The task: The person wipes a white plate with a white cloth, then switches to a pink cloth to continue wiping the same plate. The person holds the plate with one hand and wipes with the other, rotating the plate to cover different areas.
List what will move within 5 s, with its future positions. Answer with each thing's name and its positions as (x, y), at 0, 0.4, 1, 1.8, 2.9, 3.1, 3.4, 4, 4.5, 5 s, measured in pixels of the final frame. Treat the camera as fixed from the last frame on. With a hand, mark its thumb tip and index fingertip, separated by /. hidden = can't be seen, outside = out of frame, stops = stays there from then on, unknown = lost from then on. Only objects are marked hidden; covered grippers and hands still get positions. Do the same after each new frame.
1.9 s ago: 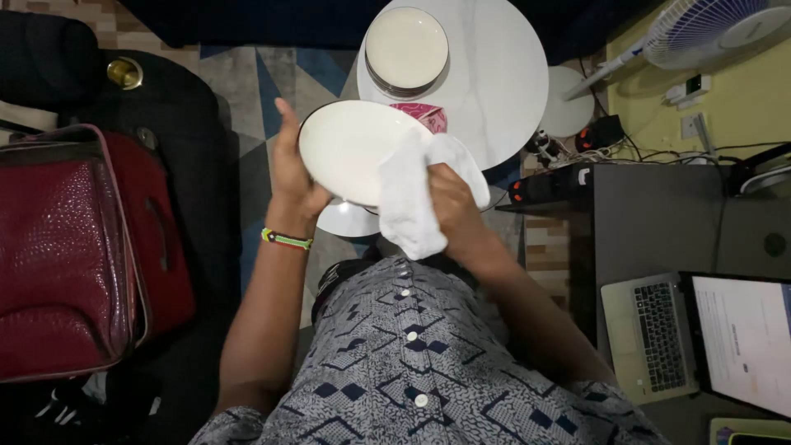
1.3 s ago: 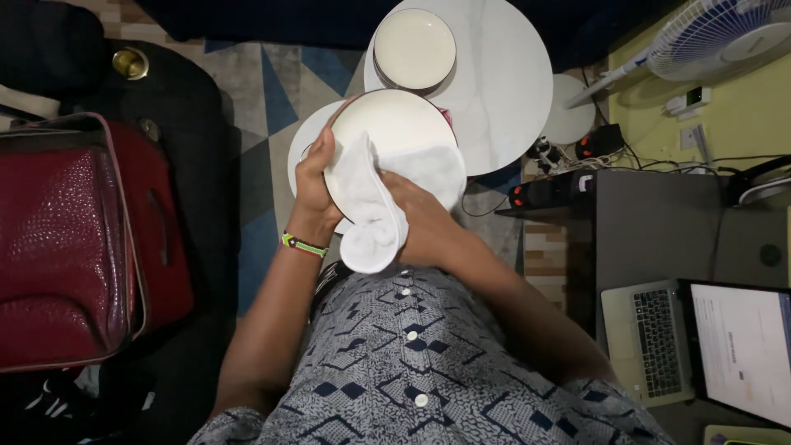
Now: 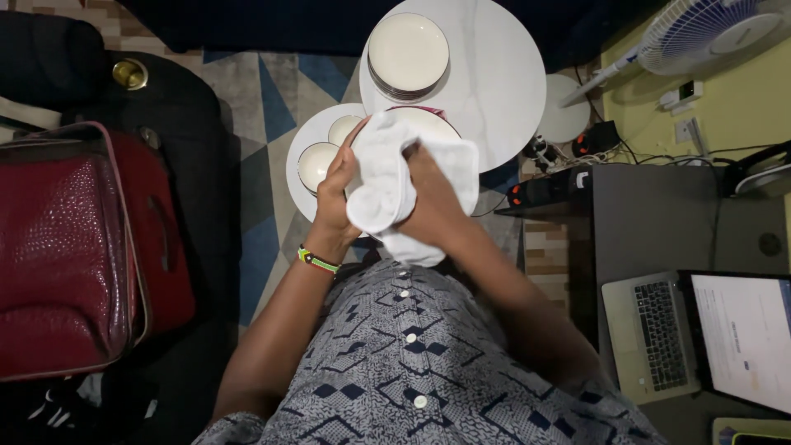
small white plate with dark rim: (408, 171) (406, 198) (384, 184) (404, 195) (411, 193) (409, 186) (406, 179) (396, 162) (401, 155) (402, 165)
white cloth: (402, 183) (432, 174) (431, 185) (449, 181) (441, 181) (437, 174) (452, 155) (515, 136) (424, 174) (410, 162)
left hand: (347, 146)/(375, 119) (364, 166)/(390, 135) (328, 155)/(354, 123) (363, 162)/(383, 133) (367, 156)/(391, 129) (361, 150)/(389, 124) (353, 138)/(384, 112) (334, 132)/(360, 102) (334, 125)/(364, 94) (342, 133)/(368, 102)
right hand: (368, 207)/(388, 139) (414, 164)/(419, 129) (424, 170)/(434, 137) (434, 151)/(437, 134) (432, 154)/(436, 134) (432, 149)/(443, 132) (465, 127)/(464, 116) (577, 123)/(547, 88) (413, 223)/(417, 149) (379, 185)/(387, 121)

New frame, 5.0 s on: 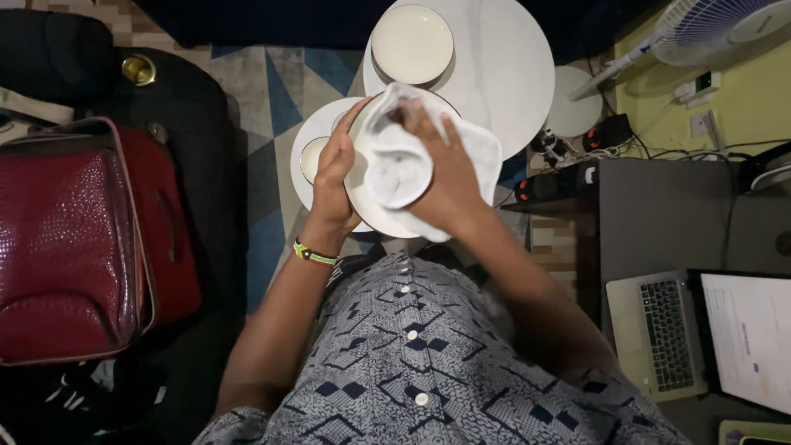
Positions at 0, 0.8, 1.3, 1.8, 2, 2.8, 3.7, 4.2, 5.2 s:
small white plate with dark rim: (405, 163) (406, 156) (387, 158) (392, 148) (408, 153) (388, 166) (398, 161) (373, 167) (366, 155)
white cloth: (414, 161) (394, 193) (412, 175) (388, 197) (395, 188) (413, 180) (381, 178) (406, 167) (410, 185)
left hand: (345, 132)/(371, 100) (336, 129)/(363, 99) (321, 134)/(346, 102) (321, 126)/(345, 93) (339, 134)/(362, 100) (328, 142)/(355, 109) (322, 139)/(356, 120) (304, 144)/(335, 120) (301, 129)/(329, 110)
right hand: (383, 184)/(390, 119) (366, 239)/(361, 164) (398, 187)/(415, 122) (368, 243)/(367, 171) (364, 209)/(361, 138) (428, 156)/(452, 96) (377, 204)/(348, 150) (418, 194)/(413, 156) (437, 204)/(424, 187)

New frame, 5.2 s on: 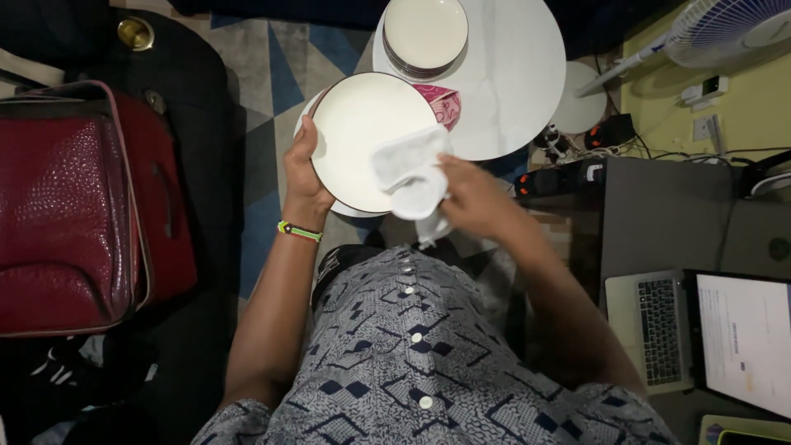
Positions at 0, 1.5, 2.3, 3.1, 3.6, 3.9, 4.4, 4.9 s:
small white plate with dark rim: (373, 143) (401, 93) (396, 135) (384, 155) (385, 157) (385, 156) (387, 153) (395, 174)
white cloth: (415, 177) (485, 116) (438, 124) (421, 152) (422, 156) (420, 156) (441, 126) (465, 100)
left hand: (306, 113)/(336, 94) (339, 44)/(363, 32) (362, 116)/(359, 113) (364, 151)/(359, 146) (364, 155)/(359, 146) (365, 153)/(361, 147) (370, 156)/(362, 152) (402, 153)/(400, 147)
right hand: (442, 198)/(429, 180) (480, 76)/(475, 52) (425, 103)/(423, 96) (411, 131)/(408, 129) (414, 134)/(410, 132) (412, 138)/(410, 138) (439, 98)/(439, 96) (468, 84)/(472, 73)

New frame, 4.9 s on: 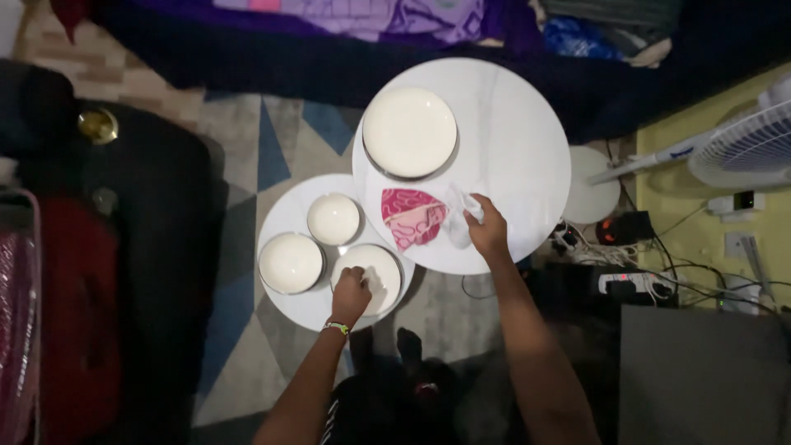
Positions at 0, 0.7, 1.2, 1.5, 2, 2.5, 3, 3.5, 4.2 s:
large white plate with dark rim: (409, 131) (414, 115) (412, 116) (413, 116) (413, 122) (382, 135) (357, 169) (338, 253) outside
pink patterned cloth: (412, 216) (412, 216) (412, 216) (412, 216) (412, 216) (427, 232) (446, 251) (471, 277) outside
left hand: (364, 281)/(363, 271) (374, 138)/(376, 124) (371, 130)/(366, 128) (373, 127)/(370, 130) (363, 129)/(366, 141) (325, 142)/(337, 148) (284, 177)/(311, 180) (252, 255)/(285, 244) (388, 422)/(418, 404)
right hand: (466, 210)/(474, 194) (459, 137)/(465, 121) (453, 126)/(458, 115) (456, 124)/(463, 115) (463, 121)/(466, 111) (444, 141)/(437, 146) (429, 187)/(430, 192) (485, 262)/(498, 249) outside

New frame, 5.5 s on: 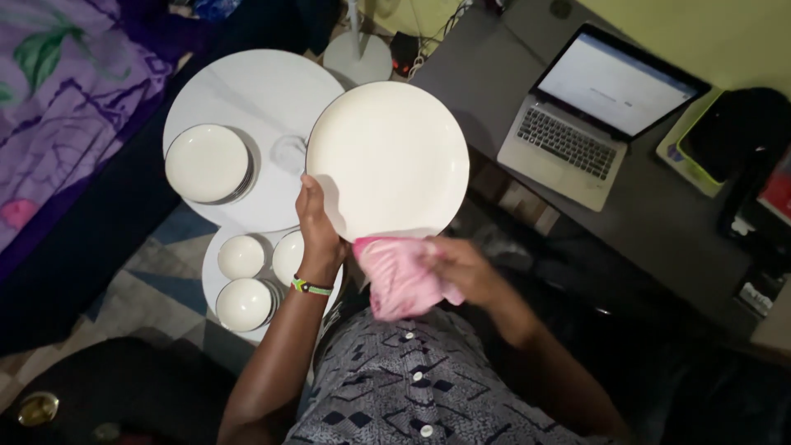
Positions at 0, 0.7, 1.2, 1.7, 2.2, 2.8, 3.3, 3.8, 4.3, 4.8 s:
large white plate with dark rim: (387, 166) (400, 165) (378, 166) (361, 152) (378, 156) (395, 174) (383, 148) (403, 142) (419, 128) (379, 146)
pink patterned cloth: (403, 274) (392, 199) (409, 170) (407, 241) (403, 198) (402, 174) (416, 193) (466, 150) (413, 138) (415, 161)
left hand: (304, 179)/(329, 162) (311, 183)/(344, 177) (298, 177)/(327, 167) (279, 170)/(309, 153) (290, 174)/(320, 158) (313, 182)/(336, 193) (304, 165)/(327, 147) (328, 164)/(350, 148) (347, 164)/(368, 165) (321, 191)/(333, 168)
right hand: (423, 258)/(404, 248) (353, 220)/(350, 208) (394, 153)/(409, 141) (419, 238)/(417, 242) (399, 209)/(406, 176) (362, 193)/(348, 164) (437, 216)/(418, 225) (478, 108)/(464, 102) (381, 172)/(354, 132) (410, 148)/(400, 110)

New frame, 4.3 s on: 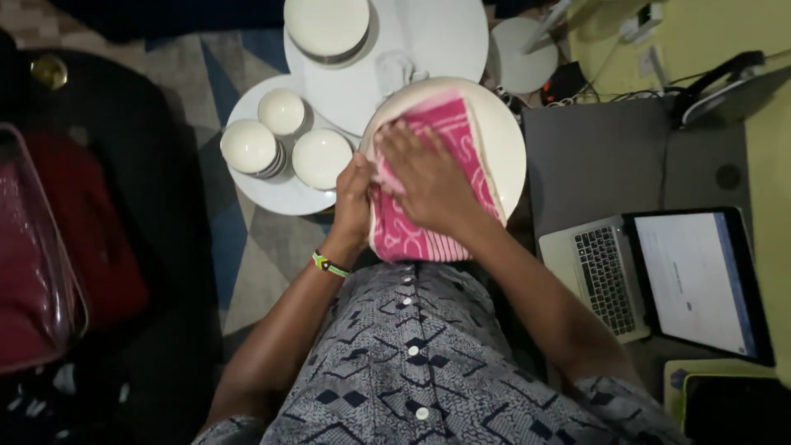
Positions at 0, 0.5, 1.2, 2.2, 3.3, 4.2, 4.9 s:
large white plate with dark rim: (445, 167) (397, 163) (394, 147) (423, 176) (397, 156) (388, 157) (398, 157)
pink patterned cloth: (433, 179) (423, 201) (487, 226) (378, 196) (402, 197) (422, 224) (428, 164)
left hand: (357, 158)/(378, 171) (315, 173)/(342, 155) (314, 171)/(338, 148) (330, 181)/(366, 167) (317, 176)/(340, 155) (310, 178)/(331, 156) (313, 181)/(339, 158)
right hand: (384, 186)/(382, 134) (426, 179)/(438, 139) (529, 169)/(506, 173) (378, 200)/(352, 175) (407, 239)/(395, 212) (439, 228)/(438, 229) (430, 184)/(454, 123)

